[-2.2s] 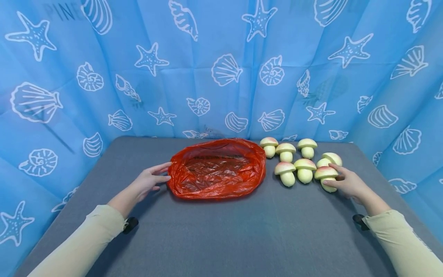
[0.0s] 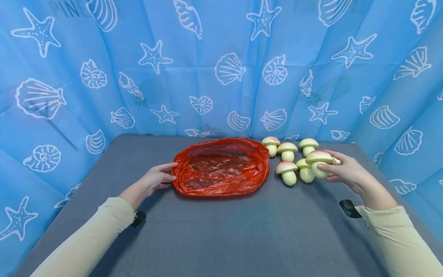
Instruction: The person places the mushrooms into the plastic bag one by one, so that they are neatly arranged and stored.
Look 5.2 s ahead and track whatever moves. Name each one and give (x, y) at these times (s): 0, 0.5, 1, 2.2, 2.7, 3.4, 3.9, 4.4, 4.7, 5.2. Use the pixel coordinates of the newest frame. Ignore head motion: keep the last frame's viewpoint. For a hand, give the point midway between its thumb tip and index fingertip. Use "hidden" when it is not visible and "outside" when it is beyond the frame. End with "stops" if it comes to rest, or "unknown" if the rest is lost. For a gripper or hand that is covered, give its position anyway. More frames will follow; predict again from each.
pale toy mushroom: (320, 163) (306, 158) (297, 155) (274, 152) (263, 151) (247, 152) (237, 154) (228, 155) (225, 156) (220, 155)
right hand: (325, 157) (313, 153) (303, 149) (279, 149) (270, 149) (252, 152) (242, 154) (232, 157) (230, 157) (226, 156)

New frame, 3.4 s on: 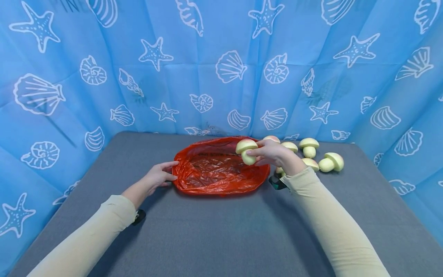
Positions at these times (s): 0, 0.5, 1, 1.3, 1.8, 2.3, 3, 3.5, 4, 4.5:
pale toy mushroom: (247, 151) (237, 153) (228, 154) (226, 154) (220, 154) (210, 154) (202, 155) stops
right hand: (252, 151) (242, 153) (232, 156) (230, 156) (226, 155) (215, 156) (209, 155) (208, 156) (209, 158) (218, 156)

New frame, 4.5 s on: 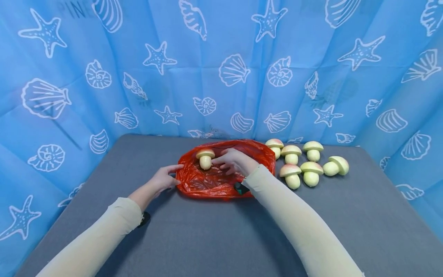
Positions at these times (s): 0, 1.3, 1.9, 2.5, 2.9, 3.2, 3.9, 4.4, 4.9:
right hand: (221, 159) (257, 152) (276, 152) (296, 152) (308, 153) (316, 153) (323, 158) (323, 163) (322, 166)

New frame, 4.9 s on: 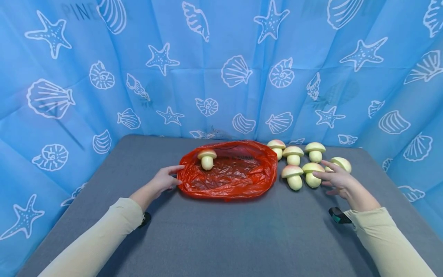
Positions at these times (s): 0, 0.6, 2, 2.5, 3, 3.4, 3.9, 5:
pale toy mushroom: (313, 175) (313, 174) hidden (320, 173) (321, 171) (320, 170) (316, 167) (296, 161)

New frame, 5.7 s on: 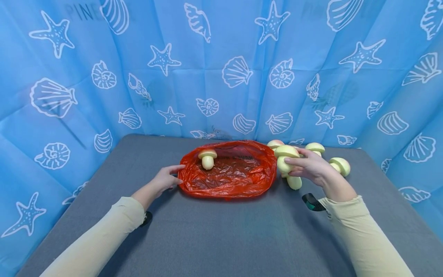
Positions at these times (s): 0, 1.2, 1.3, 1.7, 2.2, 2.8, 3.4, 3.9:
pale toy mushroom: (286, 158) (266, 156) (264, 156) (258, 155) (253, 155) (244, 156) (236, 156) (231, 156)
right hand: (291, 153) (271, 153) (269, 153) (263, 153) (257, 153) (248, 155) (242, 154) (241, 153)

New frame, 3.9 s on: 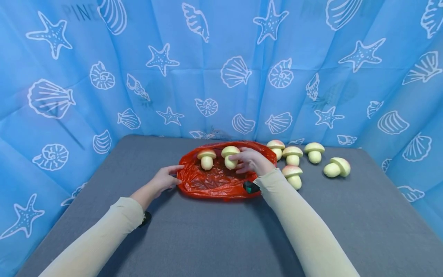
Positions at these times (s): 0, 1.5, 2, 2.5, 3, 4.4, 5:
right hand: (240, 154) (230, 158) (232, 159) (244, 156) (260, 153) (302, 156) (304, 163)

